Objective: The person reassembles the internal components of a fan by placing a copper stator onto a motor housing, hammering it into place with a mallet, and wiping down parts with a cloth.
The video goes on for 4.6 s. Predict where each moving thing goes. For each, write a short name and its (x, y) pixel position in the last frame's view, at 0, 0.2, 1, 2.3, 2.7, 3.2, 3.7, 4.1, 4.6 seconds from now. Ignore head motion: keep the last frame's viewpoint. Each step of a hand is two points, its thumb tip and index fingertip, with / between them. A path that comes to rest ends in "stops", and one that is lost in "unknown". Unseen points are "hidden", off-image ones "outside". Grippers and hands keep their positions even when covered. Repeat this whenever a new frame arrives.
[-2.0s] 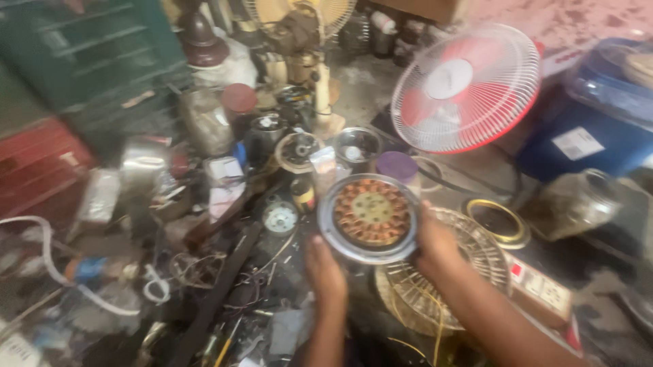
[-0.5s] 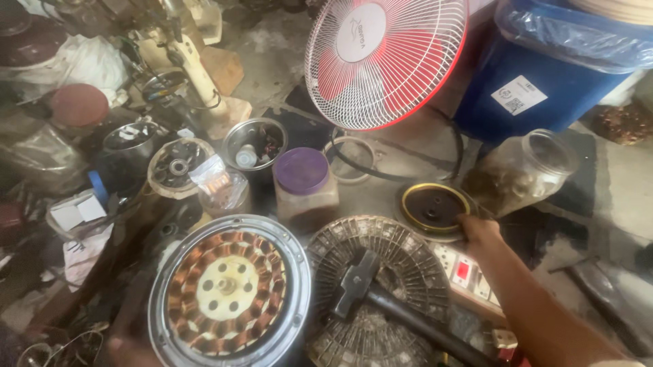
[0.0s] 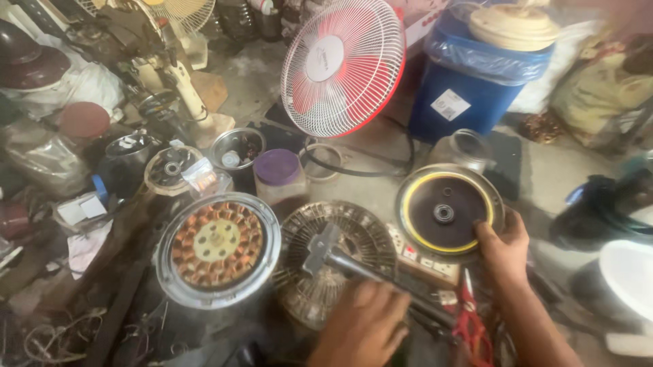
copper stator in round metal housing: (218, 248) (218, 248) (218, 248) (218, 248) (218, 250) (223, 248) (231, 244) (237, 242) (239, 238)
cream motor cover with yellow ring: (447, 213) (451, 228) (350, 250) (357, 245) (358, 250) stops
left hand: (376, 318)/(386, 284) (411, 317)/(409, 289) outside/(370, 365) (324, 314)/(321, 295) (334, 319)/(333, 317) (334, 316)/(334, 320) (339, 320)/(337, 317) (345, 325)/(341, 320) (327, 327)/(325, 318)
right hand: (479, 223)/(490, 207) (497, 239)/(504, 218) (374, 250)/(388, 228) (326, 276)/(332, 268) (225, 237)/(224, 214) (224, 247)/(221, 224) (227, 245)/(228, 226) (232, 245)/(230, 224) (315, 237)/(320, 206)

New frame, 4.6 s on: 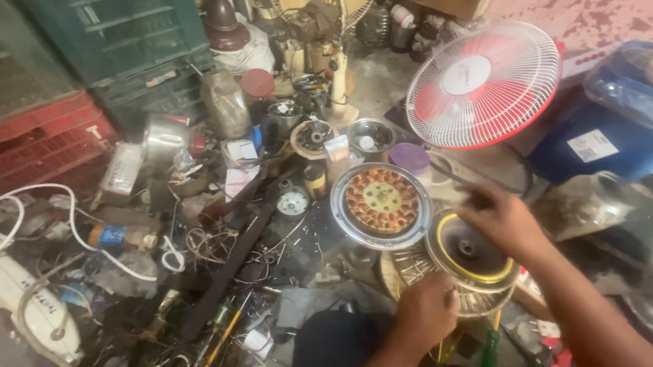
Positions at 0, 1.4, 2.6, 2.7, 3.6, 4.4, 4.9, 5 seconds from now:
copper stator in round metal housing: (381, 204) (381, 204) (367, 195) (368, 196) (377, 197) stops
cream motor cover with yellow ring: (471, 249) (471, 249) (471, 249) (471, 249) (471, 249) (465, 234) (466, 241) (469, 242)
dark wiping cloth: hidden hidden (410, 254) (410, 264) (482, 351) (468, 280) (488, 297) (491, 298)
left hand: (455, 293)/(455, 285) (338, 158)/(326, 152) (384, 225)/(347, 184) (385, 227)/(346, 185) (475, 326)/(462, 316) (442, 237)/(415, 226) (444, 241)/(423, 234) (447, 241)/(424, 228)
right hand: (459, 216)/(463, 193) (531, 316)/(536, 302) (377, 193)/(372, 178) (376, 190)/(371, 178) (491, 302)/(499, 302) (461, 246)/(469, 227) (495, 269)/(490, 264) (511, 263)/(510, 254)

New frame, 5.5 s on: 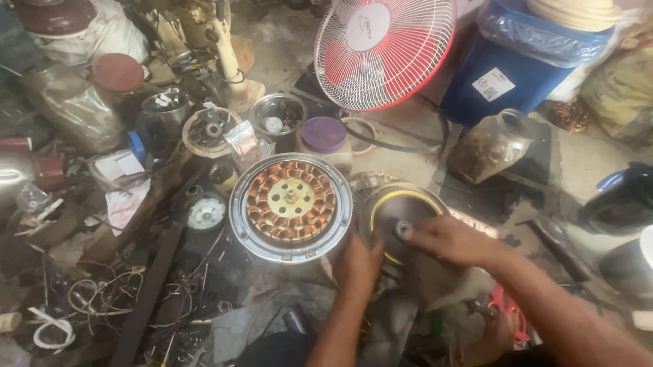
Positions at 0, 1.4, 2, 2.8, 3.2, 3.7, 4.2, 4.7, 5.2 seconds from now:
cream motor cover with yellow ring: (403, 226) (406, 226) (482, 260) (414, 237) (406, 239) (415, 241) (423, 230) (499, 210) (506, 215)
dark wiping cloth: (434, 275) (443, 337) (443, 337) (424, 232) (415, 243) (508, 326) (422, 257) (425, 296) (433, 294)
left hand: (379, 230)/(355, 215) (384, 232)/(356, 213) (437, 282)/(441, 235) (379, 242)/(390, 244) (376, 239)/(385, 246) (379, 251)/(386, 230) (400, 239)/(389, 209) (489, 213)/(475, 189) (491, 219)/(480, 194)
right hand: (412, 243)/(422, 249) (434, 238)/(433, 218) (512, 218)/(534, 205) (447, 262)/(445, 236) (408, 258)/(426, 236) (502, 320)/(493, 296) (433, 272)/(420, 238) (420, 272)/(415, 261) (426, 279)/(420, 266)

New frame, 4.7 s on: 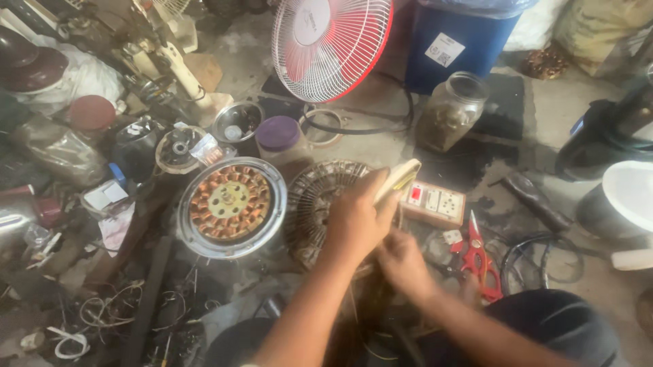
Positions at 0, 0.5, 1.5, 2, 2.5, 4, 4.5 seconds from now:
cream motor cover with yellow ring: (398, 186) (406, 190) (395, 191) (371, 204) (376, 206) (400, 192) (378, 205)
dark wiping cloth: (377, 275) (383, 272) (395, 230) (381, 224) (379, 231) (370, 292) (383, 233)
left hand: (396, 190)/(383, 169) (401, 194)/(390, 173) (391, 184)/(372, 166) (365, 207)/(351, 191) (384, 180)/(366, 171) (402, 187)/(383, 182) (381, 196)/(367, 178)
right hand: (375, 254)/(371, 244) (381, 259)/(375, 248) (408, 252)/(401, 232) (403, 247)/(387, 227) (396, 258)/(391, 238) (365, 264)/(358, 249) (401, 248)/(391, 231)

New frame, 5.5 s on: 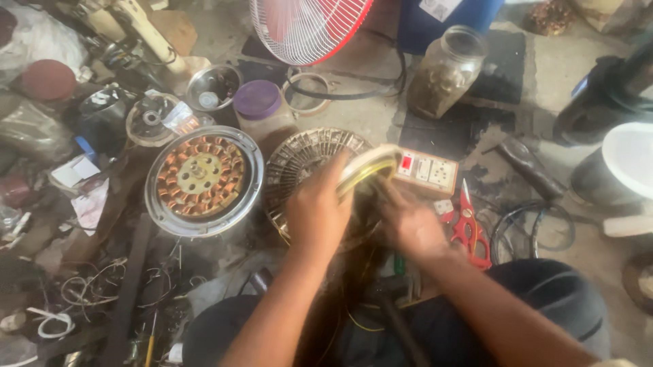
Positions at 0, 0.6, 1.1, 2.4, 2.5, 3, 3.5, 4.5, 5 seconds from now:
cream motor cover with yellow ring: (367, 175) (384, 166) (354, 185) (368, 172) (367, 169) (358, 165) (370, 163) (348, 177) (358, 165)
dark wiping cloth: (369, 209) (348, 257) (348, 261) (415, 250) (421, 247) (366, 210) (365, 237) (344, 218) (361, 212)
left hand: (349, 183)/(344, 152) (390, 171)/(373, 145) (355, 191)/(338, 163) (371, 169)/(352, 141) (369, 169)/(352, 141) (361, 166)/(342, 143) (370, 175)/(361, 156) (349, 163)/(334, 146) (364, 160)/(350, 144)
right hand: (387, 222)/(382, 200) (351, 240)/(345, 224) (359, 239)/(353, 222) (441, 210)/(409, 214) (438, 207)/(415, 210) (369, 236)/(366, 200) (371, 231)/(360, 209) (362, 235)/(346, 207) (372, 222)/(362, 213)

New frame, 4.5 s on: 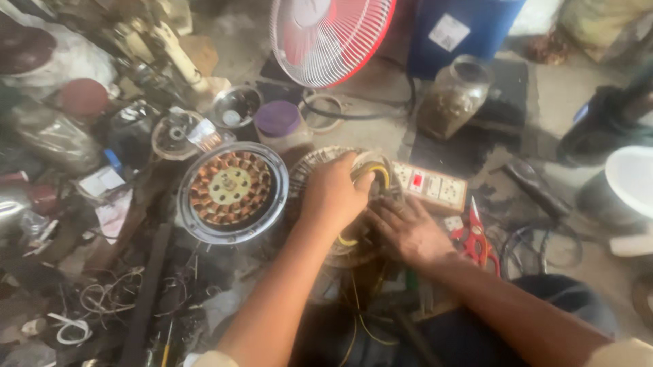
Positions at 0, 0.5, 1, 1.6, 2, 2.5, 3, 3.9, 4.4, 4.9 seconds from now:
cream motor cover with yellow ring: (371, 189) (382, 177) (389, 196) (395, 169) (404, 178) (367, 209) (368, 199) (402, 176) (418, 178) (401, 178)
dark wiping cloth: (373, 226) (386, 221) (506, 236) (408, 208) (423, 219) (529, 214) (503, 213) (507, 238) stops
left hand: (373, 175)/(357, 158) (388, 173)/(373, 157) (392, 169)/(375, 156) (396, 163)/(379, 147) (397, 188)/(389, 167) (313, 217)/(323, 205) (345, 211)/(323, 189) (381, 180)/(387, 152) (393, 180)/(404, 155) (381, 178)/(386, 147)
right hand: (381, 245)/(365, 217) (389, 234)/(379, 224) (456, 214)/(440, 199) (390, 237)/(380, 220) (400, 185)/(385, 187) (516, 181)/(489, 184) (470, 209)/(493, 194) (398, 265)/(394, 255) (393, 270)/(390, 256) (399, 274)/(402, 258)

